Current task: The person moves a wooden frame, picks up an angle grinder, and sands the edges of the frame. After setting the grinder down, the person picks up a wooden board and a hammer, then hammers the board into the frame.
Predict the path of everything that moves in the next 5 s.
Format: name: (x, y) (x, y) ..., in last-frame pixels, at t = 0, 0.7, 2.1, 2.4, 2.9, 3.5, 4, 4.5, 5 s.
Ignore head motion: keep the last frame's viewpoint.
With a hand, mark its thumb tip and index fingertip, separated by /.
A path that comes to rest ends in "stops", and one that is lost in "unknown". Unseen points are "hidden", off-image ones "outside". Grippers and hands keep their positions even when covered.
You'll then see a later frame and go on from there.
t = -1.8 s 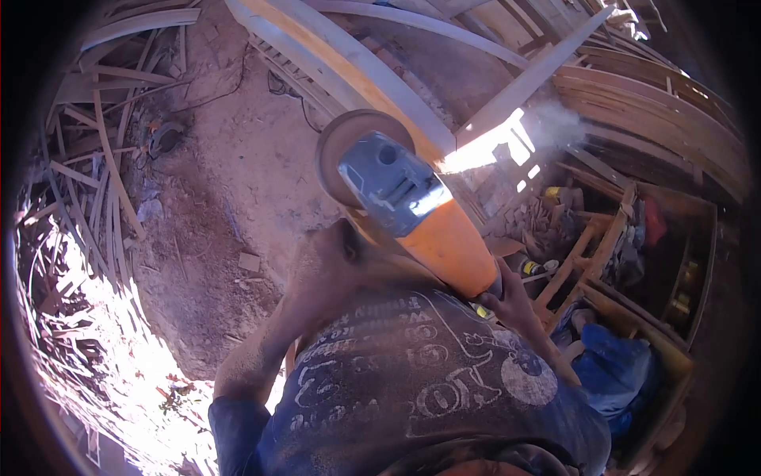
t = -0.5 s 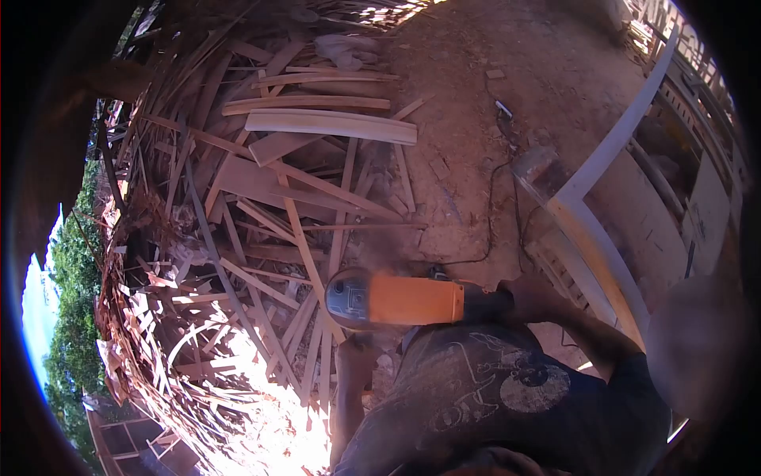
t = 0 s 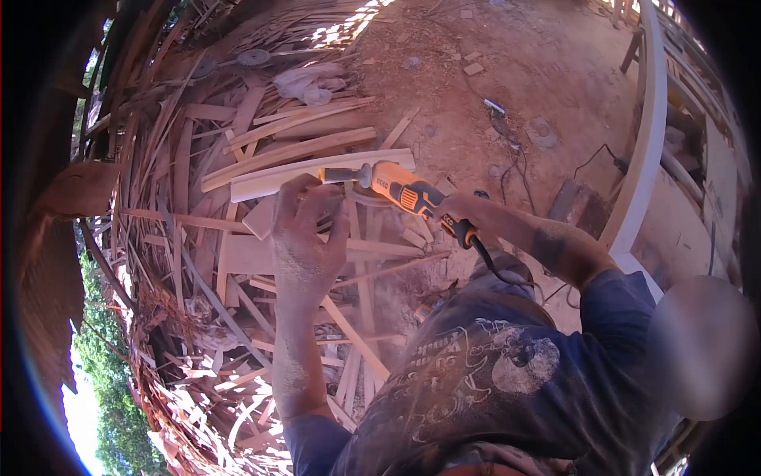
orange angle grinder: (398, 187) (518, 124) (423, 86) (423, 86) (423, 86) hidden hidden hidden hidden
left hand: (338, 211)/(331, 198) (356, 237)/(358, 241) (366, 99)/(368, 103) (397, 82)/(397, 85) (526, 157)/(527, 158) (647, 29)/(646, 31) (677, 42)/(677, 39) (687, 55)/(687, 54) unknown
right hand: (426, 216)/(429, 215) (496, 114)/(498, 113) (470, 132)/(472, 136) (455, 164)/(457, 168) (514, 378)/(515, 375) (687, 196)/(696, 199) (670, 126)/(673, 137) (668, 126)/(668, 140) (715, 182)/(739, 180)

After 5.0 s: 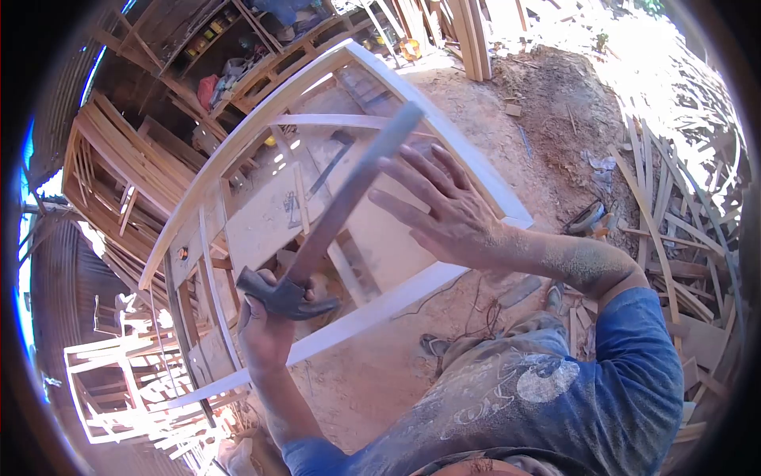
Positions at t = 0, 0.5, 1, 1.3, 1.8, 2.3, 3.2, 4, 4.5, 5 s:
claw hammer with wooden handle: (329, 226) (621, 187) (558, 95) (521, 58) (469, 18) (416, 33) (413, 23) (405, 36) (442, 45) (490, 49)
left hand: (245, 294)/(268, 272) (508, 176)/(475, 181) (499, 172)/(468, 186) (415, 76)/(384, 95) (394, 73)/(374, 81) (392, 72)/(377, 83) (390, 66)/(377, 76) (384, 61)/(367, 74) (389, 71)/(385, 84) (292, 208)/(290, 213)
right hand: (419, 223)/(390, 198) (629, 214)/(628, 212) (649, 247)/(648, 247) (614, 160)/(613, 162) (463, 22)/(462, 24) (413, 36)/(416, 40) (415, 25)/(415, 31) (404, 42)/(410, 45) (439, 47)/(443, 48) (490, 50)/(493, 52)

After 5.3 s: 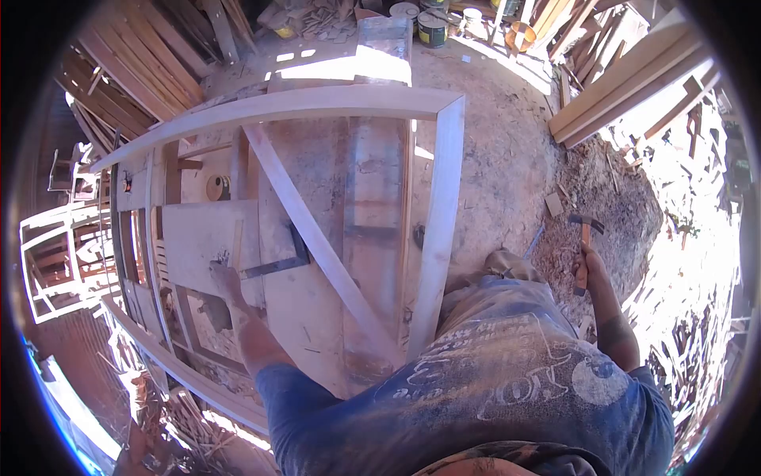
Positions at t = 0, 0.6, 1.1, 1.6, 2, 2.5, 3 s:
claw hammer with wooden handle: (584, 250) (554, 239) (565, 231) (547, 199) (606, 216) (633, 234) (620, 232)
small metal nail: hidden (436, 86) (472, 105) (470, 109) (465, 112) (465, 112) hidden
left hand: (222, 263)/(216, 261) (451, 84)/(444, 79) (487, 115)/(479, 104) (481, 119)/(475, 107) (447, 71)/(434, 65) (382, 75)/(359, 86) (380, 74)/(361, 85)
right hand: (582, 240)/(580, 250) (551, 234)/(548, 246) (562, 230)/(556, 240) (545, 193)/(535, 205) (608, 204)/(595, 207) (610, 209)/(597, 209) (610, 213)/(597, 214)

